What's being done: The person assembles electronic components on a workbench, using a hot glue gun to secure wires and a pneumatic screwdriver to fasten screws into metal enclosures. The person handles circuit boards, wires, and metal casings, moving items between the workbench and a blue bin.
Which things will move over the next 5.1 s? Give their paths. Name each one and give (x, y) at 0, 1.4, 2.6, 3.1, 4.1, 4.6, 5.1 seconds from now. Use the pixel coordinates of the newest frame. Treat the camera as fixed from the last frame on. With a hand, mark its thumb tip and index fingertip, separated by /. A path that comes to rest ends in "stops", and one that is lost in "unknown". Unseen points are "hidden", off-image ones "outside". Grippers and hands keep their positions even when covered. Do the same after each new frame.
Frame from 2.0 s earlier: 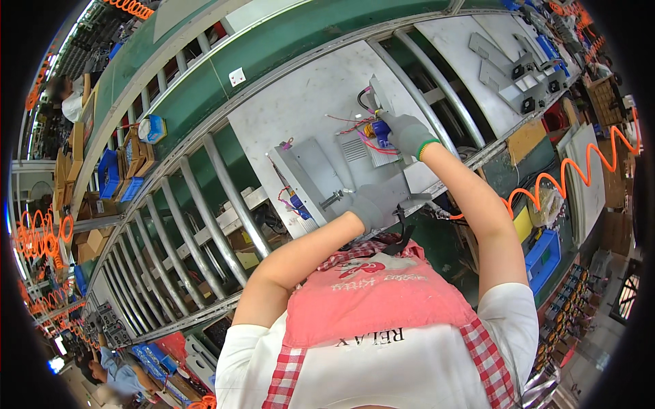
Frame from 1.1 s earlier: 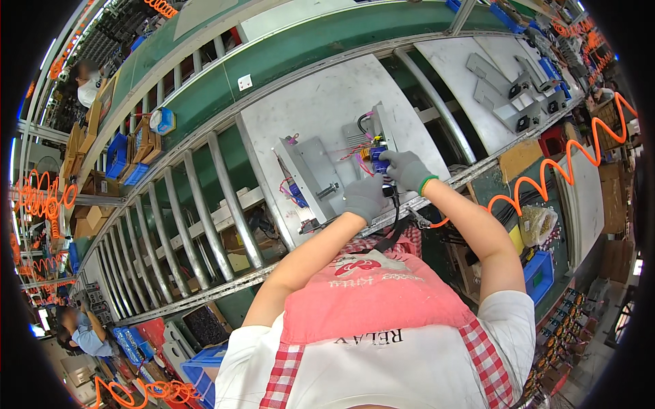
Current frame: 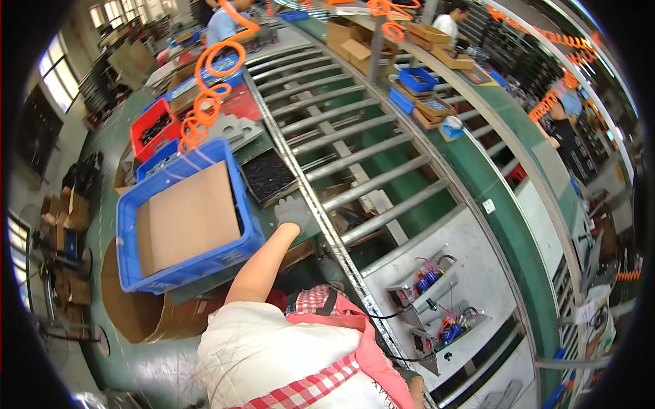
silver pneumatic screwdriver: hidden (401, 307) (380, 303) (374, 293) (369, 350) (366, 336) (371, 329)
left hand: (309, 212)/(299, 205) (275, 174)/(275, 175) (382, 171)/(381, 178) (412, 233)/(407, 247) (408, 256)/(406, 264) (440, 275)/(426, 272) (440, 277)/(424, 273)
right hand: (386, 367)/(392, 365) (394, 337)/(400, 310) (363, 322)/(371, 306) (351, 306)/(367, 297) (351, 349)/(365, 349) (350, 334)/(357, 339) (357, 328)/(364, 331)

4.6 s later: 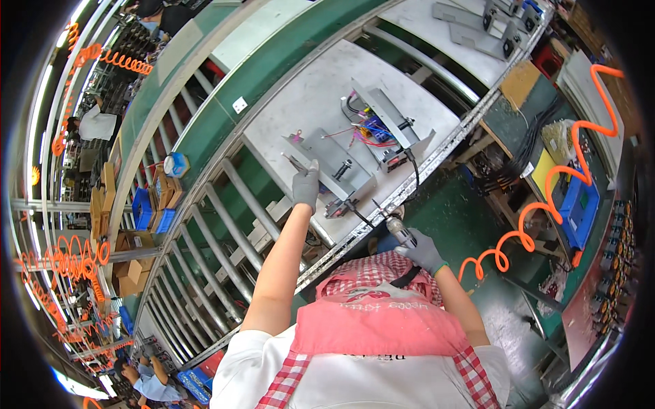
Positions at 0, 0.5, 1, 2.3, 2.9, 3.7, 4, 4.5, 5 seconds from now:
grey metal enclosure with circuit board: (330, 169) (330, 169) (330, 170) (329, 169) (329, 169) (328, 163) (328, 164) (330, 161) (320, 158)
silver pneumatic screwdriver: (399, 230) (391, 224) (389, 225) (386, 254) (393, 236) (390, 225) (390, 226) (389, 224) (423, 217)
left hand: (313, 161)/(315, 174) (315, 160)/(316, 178) (319, 162)/(317, 181) (336, 209)/(350, 212) (345, 200)/(343, 202) (354, 193)/(354, 188) (354, 194)/(354, 188) (333, 181)/(335, 174) (367, 165)/(376, 168)
right hand: (398, 250)/(405, 235) (390, 242)/(397, 227) (388, 241)/(395, 226) (387, 283)/(395, 254) (391, 257)/(399, 238) (388, 246)/(396, 232) (389, 242)/(394, 231) (393, 239)/(392, 231) (425, 243)/(428, 216)

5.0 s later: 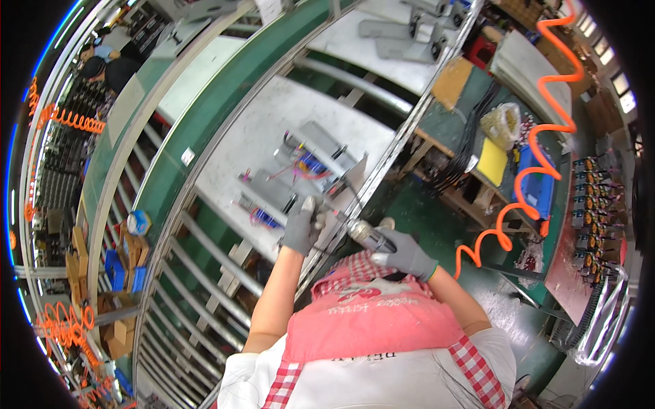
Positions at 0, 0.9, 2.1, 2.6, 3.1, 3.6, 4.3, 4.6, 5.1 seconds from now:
silver pneumatic screwdriver: (368, 236) (384, 215) (381, 209) (377, 211) (385, 206) (386, 203) (387, 206) (386, 208) (382, 203)
left hand: (309, 198)/(318, 200) (336, 174)/(344, 183) (313, 145)/(307, 160) (314, 146)/(309, 162) (304, 159)/(308, 157) (334, 164)/(343, 174) (342, 170)/(348, 176) (347, 176)/(350, 180) (333, 186)/(344, 167)
right hand: (375, 260)/(374, 234) (387, 235)/(388, 217) (381, 223)/(386, 208) (378, 221)/(379, 210) (387, 220)/(389, 208) (391, 223)/(391, 202) (392, 224)/(391, 211) (392, 226)/(389, 211) (385, 217)/(386, 208)

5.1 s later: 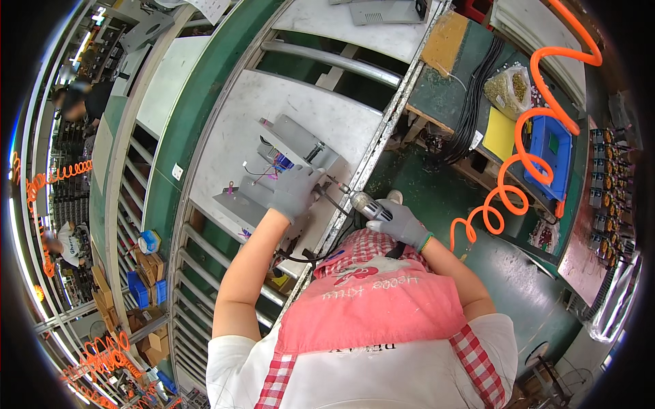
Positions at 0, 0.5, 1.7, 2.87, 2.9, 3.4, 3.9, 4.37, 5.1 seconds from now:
grey metal enclosure with circuit board: (246, 207) (246, 207) (283, 225) (266, 208) (266, 208) (266, 208) (270, 202) stops
grey metal enclosure with circuit board: (297, 156) (298, 156) (307, 134) stops
silver pneumatic screwdriver: (368, 207) (365, 206) (411, 121) (366, 223) (367, 222) (371, 231) (342, 234) stops
left hand: (314, 194)/(321, 171) (316, 194)/(323, 171) (289, 245)/(294, 252) (315, 237)/(329, 231) (316, 237)/(331, 231) (323, 248)/(337, 241) (303, 255)/(309, 253) (313, 251)/(312, 249) (307, 246)/(308, 243)
right hand: (371, 225)/(375, 210) (368, 222)/(370, 213) (412, 124)/(407, 126) (381, 227)/(377, 216) (382, 227)/(376, 216) (381, 230)/(383, 230) (354, 245)/(355, 229) (356, 244)/(359, 229) (352, 241)/(354, 232)

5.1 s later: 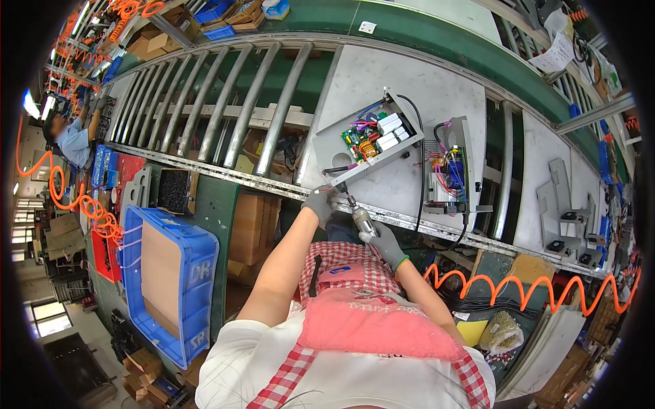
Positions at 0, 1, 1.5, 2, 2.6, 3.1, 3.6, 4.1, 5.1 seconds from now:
grey metal enclosure with circuit board: (370, 140) (364, 129) (364, 129) (363, 129) (365, 127) (369, 125) (364, 92) (352, 98) (352, 98)
silver pneumatic screwdriver: (363, 222) (385, 225) (386, 220) (392, 200) (389, 198) (396, 206) (364, 220) (448, 282) (438, 265)
left hand: (331, 184)/(335, 185) (358, 177)/(362, 181) (370, 178)/(371, 183) (396, 123)/(390, 117) (393, 123)/(388, 118) (394, 124)/(388, 114) (364, 115)/(353, 106) (402, 168)/(397, 167) (418, 206)/(421, 203)
right hand: (361, 236)/(366, 232) (379, 243)/(385, 234) (380, 236)/(386, 229) (383, 213)/(392, 213) (382, 209)/(386, 208) (388, 221)/(393, 219) (361, 234)/(373, 231) (442, 286)/(440, 287) (431, 279)/(432, 274)

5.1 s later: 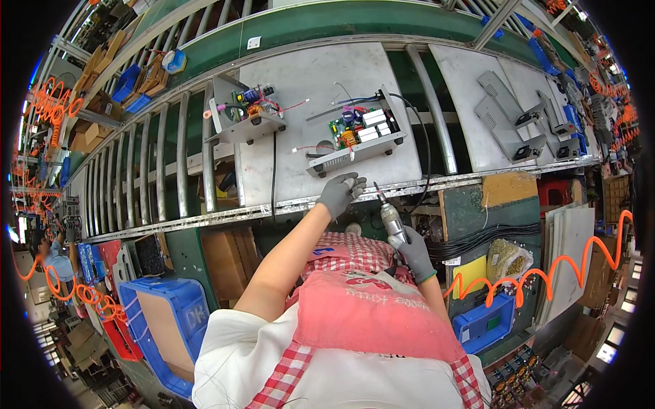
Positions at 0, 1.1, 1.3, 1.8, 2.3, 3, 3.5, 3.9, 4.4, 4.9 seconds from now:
silver pneumatic screwdriver: (393, 223) (360, 229) (356, 222) (345, 211) (348, 218) (360, 215) (375, 223) (378, 222) (383, 219) (390, 192)
left hand: (352, 178)/(357, 174) (326, 189)/(331, 200) (314, 186)/(319, 192) (308, 170)/(309, 174) (323, 180)/(327, 183) (299, 170)/(301, 164) (345, 175)/(348, 181) (353, 172)/(354, 182) (363, 173)/(359, 181) (375, 108)/(366, 107)
right hand: (391, 239)/(393, 235) (361, 248)/(367, 239) (354, 238)/(362, 230) (342, 226)/(350, 220) (348, 228)/(347, 226) (356, 232)/(362, 221) (373, 243)/(377, 230) (376, 243)/(381, 228) (380, 235)/(384, 223) (385, 207)/(392, 196)

